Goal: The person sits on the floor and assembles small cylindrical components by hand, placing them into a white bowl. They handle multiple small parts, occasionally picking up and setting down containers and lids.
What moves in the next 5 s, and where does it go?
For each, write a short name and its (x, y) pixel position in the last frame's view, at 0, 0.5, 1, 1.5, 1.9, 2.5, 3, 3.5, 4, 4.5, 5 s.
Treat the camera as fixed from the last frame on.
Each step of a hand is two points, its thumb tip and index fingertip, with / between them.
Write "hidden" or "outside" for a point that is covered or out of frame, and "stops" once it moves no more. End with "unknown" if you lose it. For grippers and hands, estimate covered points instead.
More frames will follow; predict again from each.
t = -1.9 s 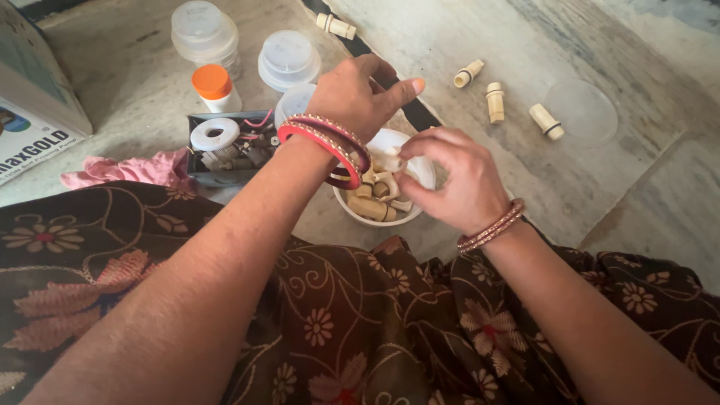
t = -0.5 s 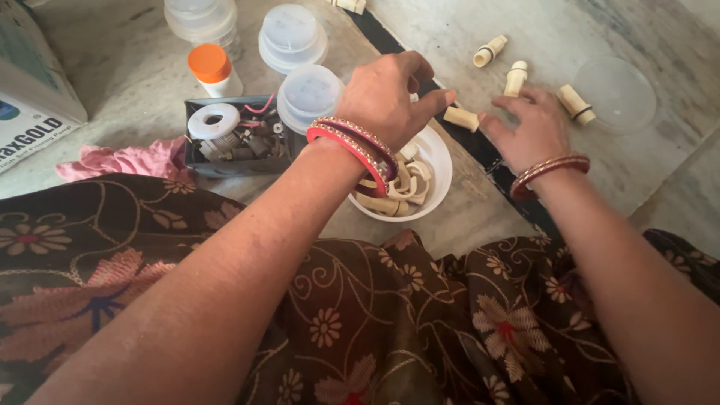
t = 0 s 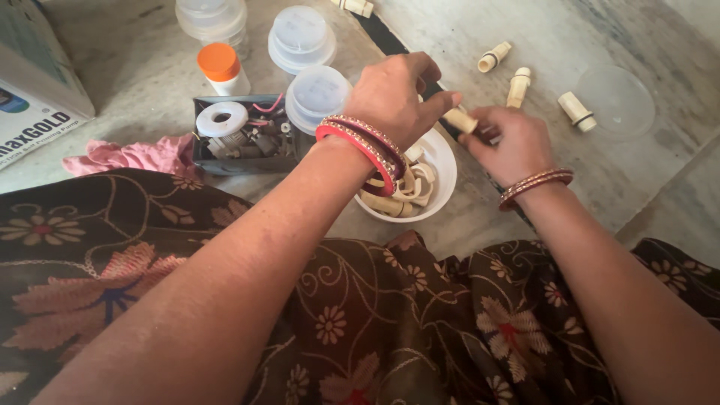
cream plastic pipe plug: (459, 119) (434, 134) (421, 169) (421, 169) (421, 169) (421, 169) (421, 169) (421, 169) (421, 169) hidden hidden
cream plastic pipe plug: (519, 88) (519, 88) (519, 88) (516, 85) (509, 60) (438, 114) (426, 146) (426, 146) (426, 146) hidden hidden
cream pipe plug with black ring: (576, 111) (576, 111) (576, 111) (576, 111) (576, 111) (576, 111) (576, 111) (567, 106) (533, 115) (424, 143) (421, 151)
left hand: (455, 97)/(429, 79) (424, 65)/(413, 55) (437, 82)/(425, 78) (436, 86)/(424, 82) (430, 83)/(419, 74) (416, 67)/(416, 59) (424, 76)/(422, 74) (433, 94)/(429, 93) (430, 94)/(427, 88) (393, 79)/(404, 68) (412, 112)/(413, 88)
right hand: (464, 138)/(472, 114) (446, 151)/(444, 123) (477, 131)/(499, 86) (467, 136)/(503, 100) (474, 112)/(504, 82) (453, 150)/(457, 131) (493, 112)/(500, 91) (538, 132)/(574, 98) (524, 129)/(536, 105) (428, 164)/(426, 132) (436, 160)/(444, 124)

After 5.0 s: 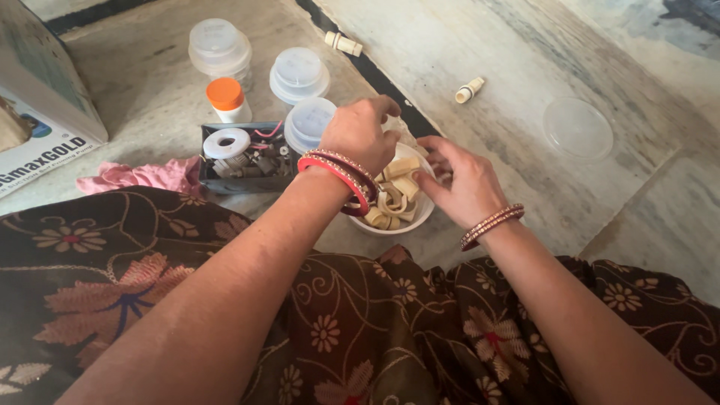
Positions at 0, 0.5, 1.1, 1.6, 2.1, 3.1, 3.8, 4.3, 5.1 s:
cream pipe plug with black ring: (403, 166) (425, 160) (415, 153) (421, 155) (421, 155) (421, 155) (421, 155) hidden hidden
white plastic bowl: (391, 191) (414, 184) stops
left hand: (394, 133)/(394, 111) (402, 157)/(397, 130) (394, 142)/(399, 128) (405, 159)/(408, 150) (394, 161)/(399, 147) (398, 166)/(403, 149) (394, 158)/(401, 147) stops
right hand: (417, 175)/(423, 143) (439, 172)/(432, 145) (425, 166)/(419, 141) (434, 171)/(449, 154) (434, 175)/(451, 170) (427, 186)/(449, 171) (434, 180)/(454, 176) (439, 177)/(462, 178) (397, 215)/(401, 192)

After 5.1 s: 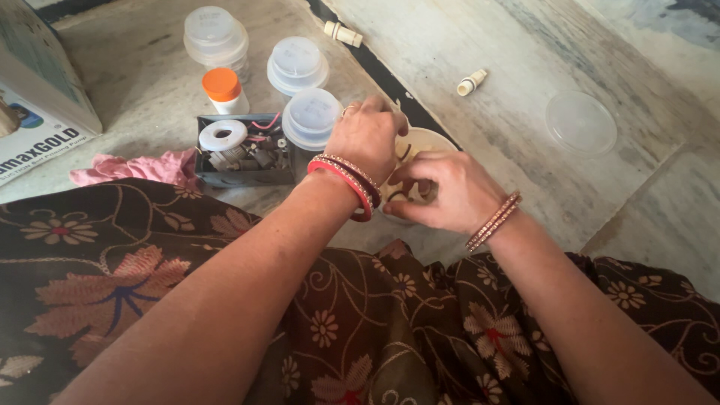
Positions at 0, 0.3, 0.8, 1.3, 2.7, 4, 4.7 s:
cream pipe plug with black ring: (471, 82) (471, 82) (471, 82) (471, 82) (465, 79) (451, 197) hidden
cream pipe plug with black ring: (343, 34) (343, 34) (343, 34) (343, 34) (343, 34) (323, 20) (337, 27)
left hand: (390, 151)/(401, 133) (391, 158)/(402, 134) (394, 166)/(402, 134) (391, 151)/(404, 134) (407, 77)/(414, 53) (324, 89)/(359, 59) (325, 20)/outside
right hand: (395, 208)/(400, 184) (399, 205)/(399, 180) (406, 207)/(400, 181) (402, 204)/(400, 185) (459, 94)/(458, 75) (433, 204)/(428, 171) (382, 115)/(384, 68)

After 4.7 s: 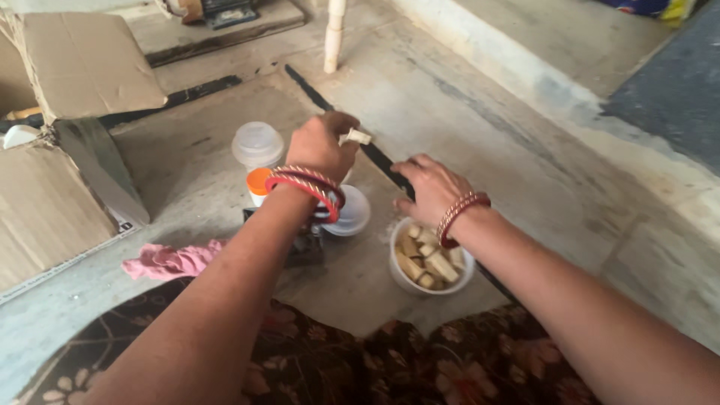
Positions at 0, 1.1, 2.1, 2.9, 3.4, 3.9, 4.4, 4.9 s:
cream pipe plug with black ring: (356, 137) hidden (451, 236) hidden hidden hidden hidden hidden
left hand: (355, 141)/(355, 122) (356, 122)/(347, 104) (402, 211)/(405, 190) (412, 240)/(415, 225) (428, 236)/(418, 220) (424, 238)/(419, 224) (430, 256)/(437, 242) (427, 254)/(431, 236)
right hand: (398, 206)/(397, 169) (357, 163)/(361, 157) (437, 250)/(435, 235) (441, 276)/(451, 258) (451, 245)/(466, 239) (453, 248)/(467, 238) (456, 242)/(464, 238) (449, 256)/(457, 246)

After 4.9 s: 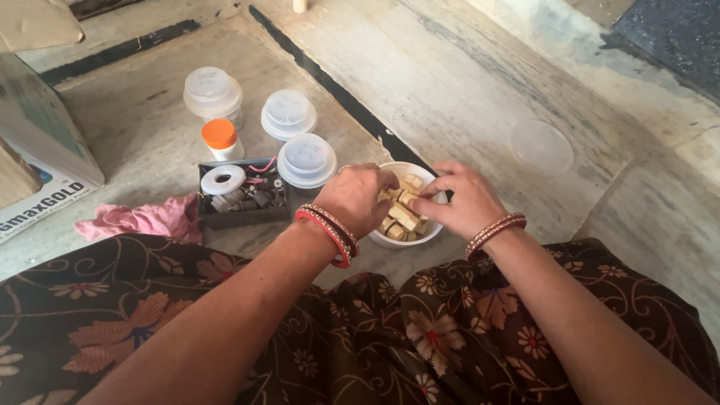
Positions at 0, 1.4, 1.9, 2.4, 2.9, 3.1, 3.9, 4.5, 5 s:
clear round plastic lid: (541, 147) (541, 147) (541, 147) (541, 147) (541, 147) (541, 147) (541, 147) (538, 146) (465, 161)
left hand: (388, 206)/(392, 187) (395, 192)/(384, 178) (388, 198)/(387, 185) (399, 207)/(390, 190) (392, 208)/(392, 199) (390, 202)/(392, 203) (381, 177)/(393, 165) (382, 154)/(388, 135) (381, 160)/(387, 142)
right hand: (415, 209)/(426, 199) (421, 229)/(425, 218) (422, 233)/(420, 212) (431, 217)/(425, 198) (431, 221)/(425, 201) (430, 221)/(426, 204) (439, 182)/(438, 169) (491, 169)/(522, 154) (435, 176)/(458, 149)

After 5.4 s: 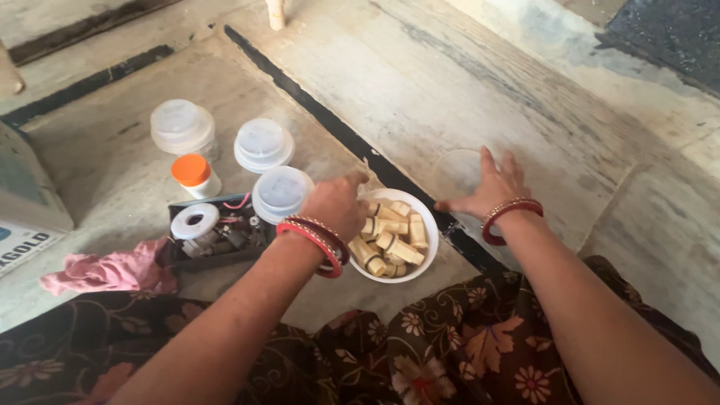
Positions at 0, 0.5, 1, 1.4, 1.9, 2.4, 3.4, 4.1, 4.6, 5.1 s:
clear round plastic lid: (464, 180) (420, 183) (368, 235) (374, 221) (381, 233) (401, 227) (385, 221) (382, 223) (404, 222) (413, 236)
white plastic bowl: (390, 235) (390, 235) (390, 235) (381, 225) (384, 230) (401, 229) (388, 233) (387, 232) (405, 225) (413, 237)
rectangular metal electrical box: (219, 231) (219, 231) (219, 231) (219, 231) (208, 244) (299, 269) (256, 243) stops
clear lidded plastic container: (282, 195) (282, 195) (282, 195) (282, 195) (282, 195) (324, 192) (323, 180) stops
left hand: (365, 203)/(363, 180) (366, 186)/(356, 195) (363, 199)/(331, 184) (265, 216)/(264, 215) (276, 229)/(280, 233) (304, 224)/(298, 220) (362, 204)/(348, 204) (363, 219)/(340, 200) (376, 217)/(360, 199) (410, 222)/(380, 206)
right hand: (439, 212)/(489, 152) (415, 219)/(432, 157) (365, 289)/(374, 194) (360, 274)/(378, 191) (358, 270)/(357, 203) (364, 260)/(371, 191) (364, 263)/(409, 174) (364, 265)/(392, 178) (400, 208)/(420, 195) (421, 211)/(408, 206)

